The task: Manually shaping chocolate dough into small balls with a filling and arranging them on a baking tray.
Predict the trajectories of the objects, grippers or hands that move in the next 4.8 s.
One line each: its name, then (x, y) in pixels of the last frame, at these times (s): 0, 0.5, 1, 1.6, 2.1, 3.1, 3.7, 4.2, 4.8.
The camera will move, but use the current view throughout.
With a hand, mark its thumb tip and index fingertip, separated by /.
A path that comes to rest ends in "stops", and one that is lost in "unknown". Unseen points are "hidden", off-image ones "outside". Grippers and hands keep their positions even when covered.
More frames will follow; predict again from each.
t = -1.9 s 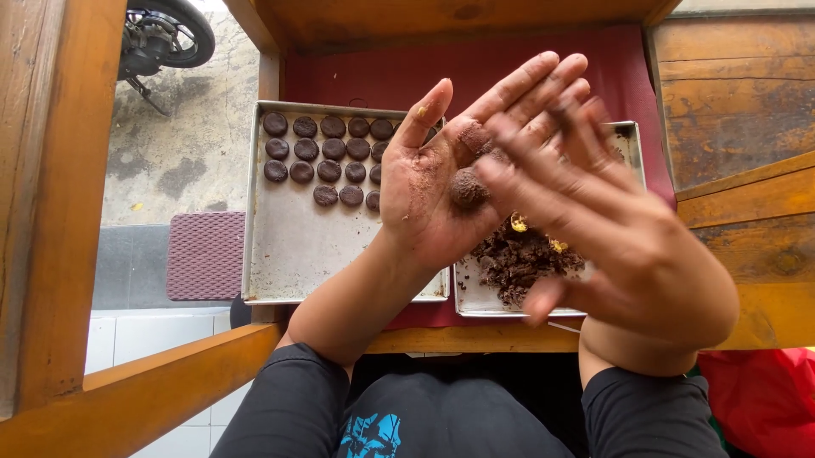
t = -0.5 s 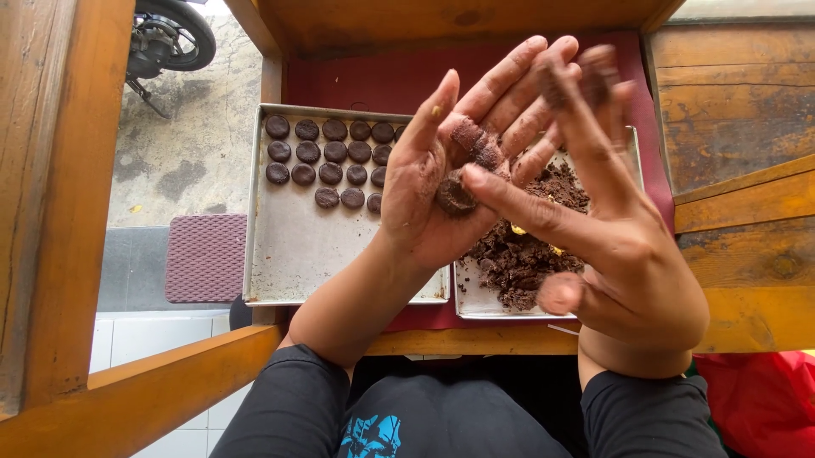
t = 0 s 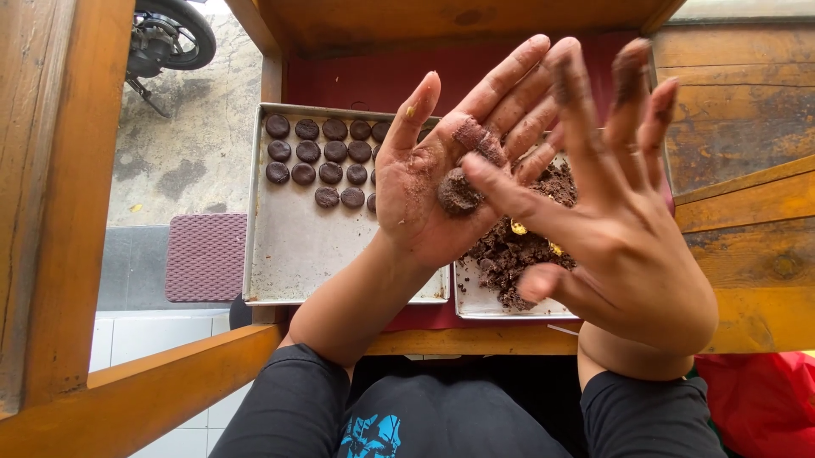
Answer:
chocolate dough disc: (460, 191) (454, 193) (459, 187) (461, 186) (451, 198) (476, 208) (470, 184) (464, 193) (460, 189)
left hand: (435, 76)/(542, 44) (430, 78)/(536, 42) (426, 78)/(535, 39) (430, 76)/(536, 41) (427, 77)/(538, 41) (451, 77)/(557, 54) (430, 80)/(542, 37) (434, 80)/(547, 32) (419, 80)/(537, 24)
right hand: (530, 300)/(469, 161) (498, 293)/(449, 171) (500, 331)/(447, 192) (479, 314)/(437, 197) (493, 313)/(456, 178) (488, 215)/(487, 208) (491, 286)/(455, 177) (505, 285)/(450, 167) (527, 297)/(489, 137)

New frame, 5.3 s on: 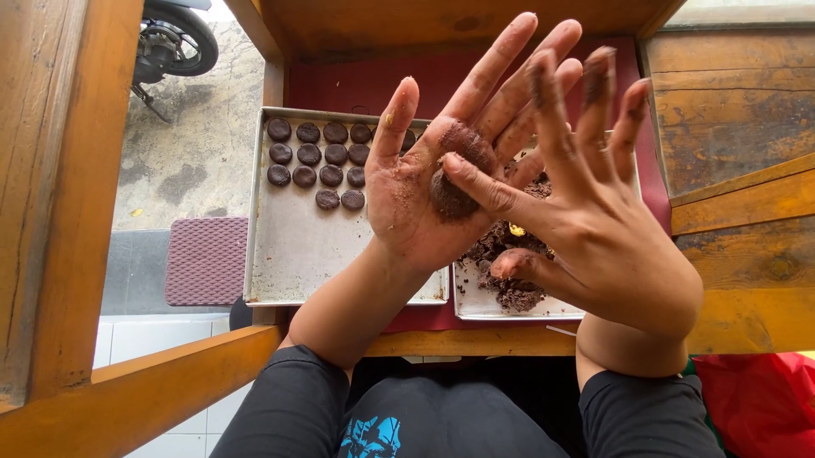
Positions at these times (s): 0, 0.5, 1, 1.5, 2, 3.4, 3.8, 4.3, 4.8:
chocolate dough disc: (453, 192) (470, 185) (484, 183) (470, 184) (477, 187) (477, 177) (467, 179) (468, 193) (489, 204)
right hand: (492, 274)/(447, 164) (488, 302)/(440, 186) (485, 305)/(435, 182) (493, 301)/(444, 176) (484, 287)/(450, 169) (464, 259)/(435, 180) (466, 276)/(435, 184) (523, 214)/(503, 123) (500, 207)/(476, 172)

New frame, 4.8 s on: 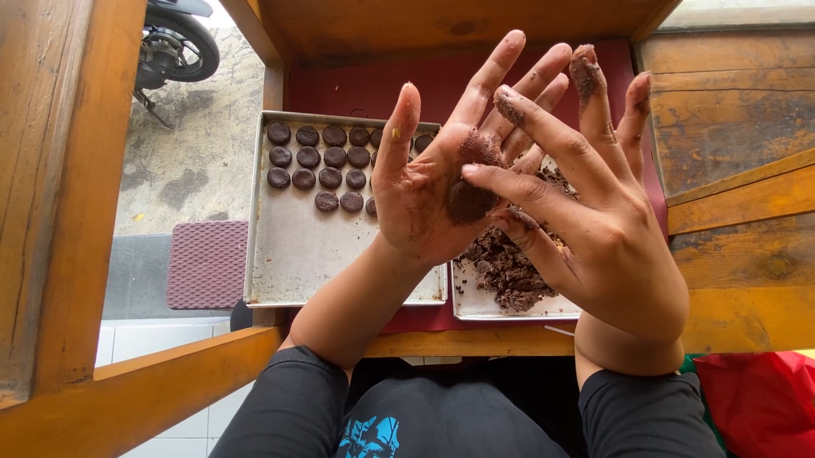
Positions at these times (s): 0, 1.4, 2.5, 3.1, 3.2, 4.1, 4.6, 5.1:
chocolate dough disc: (470, 198) (352, 193) (303, 206) stops
chocolate dough lump: hidden (490, 214) (490, 214) (504, 201) (504, 196) (572, 161) (582, 163) (603, 161)
left hand: (410, 87)/(520, 38) (66, 340)/(57, 115) (113, 303)/(112, 121) (450, 221)/(465, 123) (477, 213)/(491, 125) (555, 171)/(558, 140) (556, 180)/(562, 138) (541, 175)/(556, 125)
right hand: (493, 206)/(469, 172) (351, 195)/(343, 161) (344, 164)/(328, 142) (492, 214)/(486, 182) (494, 205)/(491, 179) (554, 172)/(568, 131) (586, 159)/(586, 129) (612, 154)/(620, 119)

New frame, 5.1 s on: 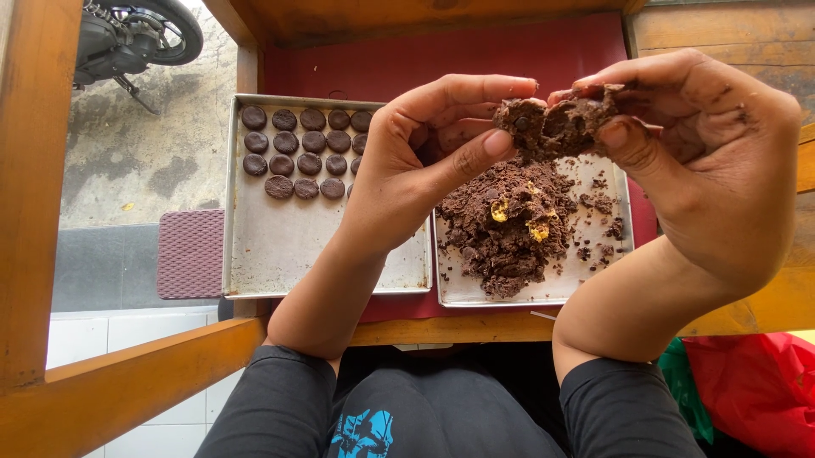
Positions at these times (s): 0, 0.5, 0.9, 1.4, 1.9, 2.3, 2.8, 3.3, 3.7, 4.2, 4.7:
chocolate dough lump: (570, 123) (598, 113) (610, 99) (612, 94) (583, 113) (592, 104) (432, 181) (409, 161) (403, 161) (407, 136) (414, 145)
left hand: (510, 143)/(528, 88) (515, 152)/(529, 104) (534, 175)/(550, 131) (544, 196)/(559, 171) (561, 169)/(552, 138) (550, 174)/(559, 148) (421, 73)/(502, 50) (426, 71)/(481, 44) (426, 71)/(467, 36) (395, 55)/(427, 21) (397, 58)/(443, 21)
right hand: (590, 121)/(599, 83) (620, 105)/(631, 70) (627, 94)/(651, 60) (622, 81)/(643, 53) (582, 105)/(591, 83) (600, 92)/(616, 66) (439, 165)/(429, 150) (414, 178)/(412, 151) (428, 160)/(414, 151) (462, 149)/(480, 74) (434, 146)/(430, 139)

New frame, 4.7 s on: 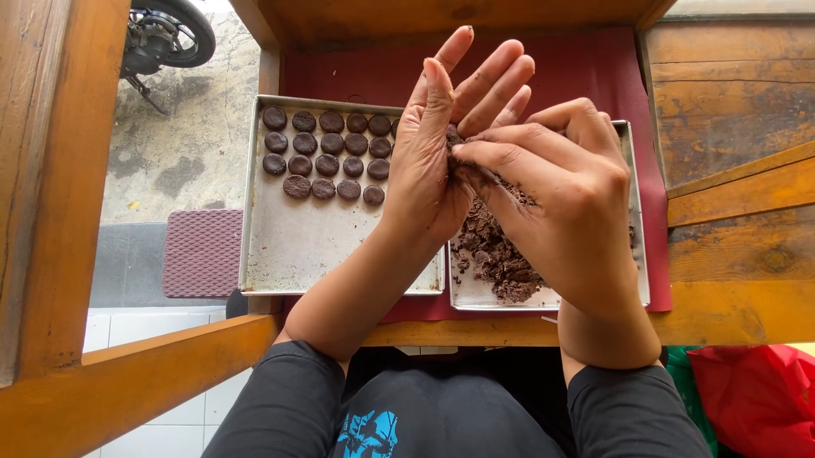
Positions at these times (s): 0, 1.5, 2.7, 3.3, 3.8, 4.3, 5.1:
chocolate dough lump: (455, 150) (449, 163) (446, 164) (444, 168) (451, 169) (434, 167) hidden
left hand: (429, 68)/(471, 34) (431, 70)/(509, 35) (430, 56)/(494, 7) (386, 59)/(469, 10) (394, 60)/(475, 15) (388, 54)/outside (475, 121)/(445, 108)
right hand: (463, 152)/(460, 145) (479, 167)/(449, 154) (496, 136)/(479, 101) (512, 151)/(456, 124) (536, 160)/(477, 145) (501, 162)/(433, 163) (468, 123)/(460, 55)

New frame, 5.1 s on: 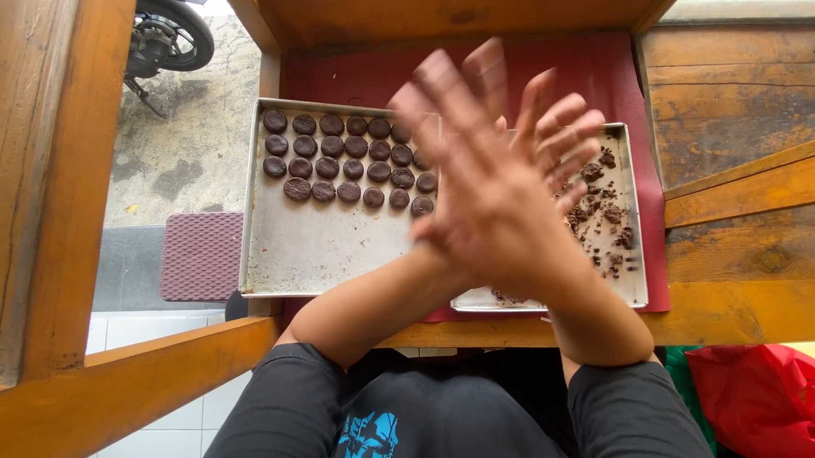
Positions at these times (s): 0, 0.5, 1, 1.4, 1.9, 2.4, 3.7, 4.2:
chocolate dough lump: hidden hidden hidden hidden hidden hidden (435, 202) (472, 138)
left hand: (472, 126)/(442, 113) (440, 191)/(533, 115) (481, 108)/(558, 97) (475, 107)/(543, 122) (500, 158)/(539, 127) (419, 82)/(517, 58) stops
right hand: (465, 128)/(456, 62) (387, 305)/(363, 189) (448, 203)/(457, 83) (465, 223)/(462, 113) (467, 203)/(444, 103) (434, 329)/(398, 221) (436, 356)/(404, 214) (463, 250)/(469, 131)

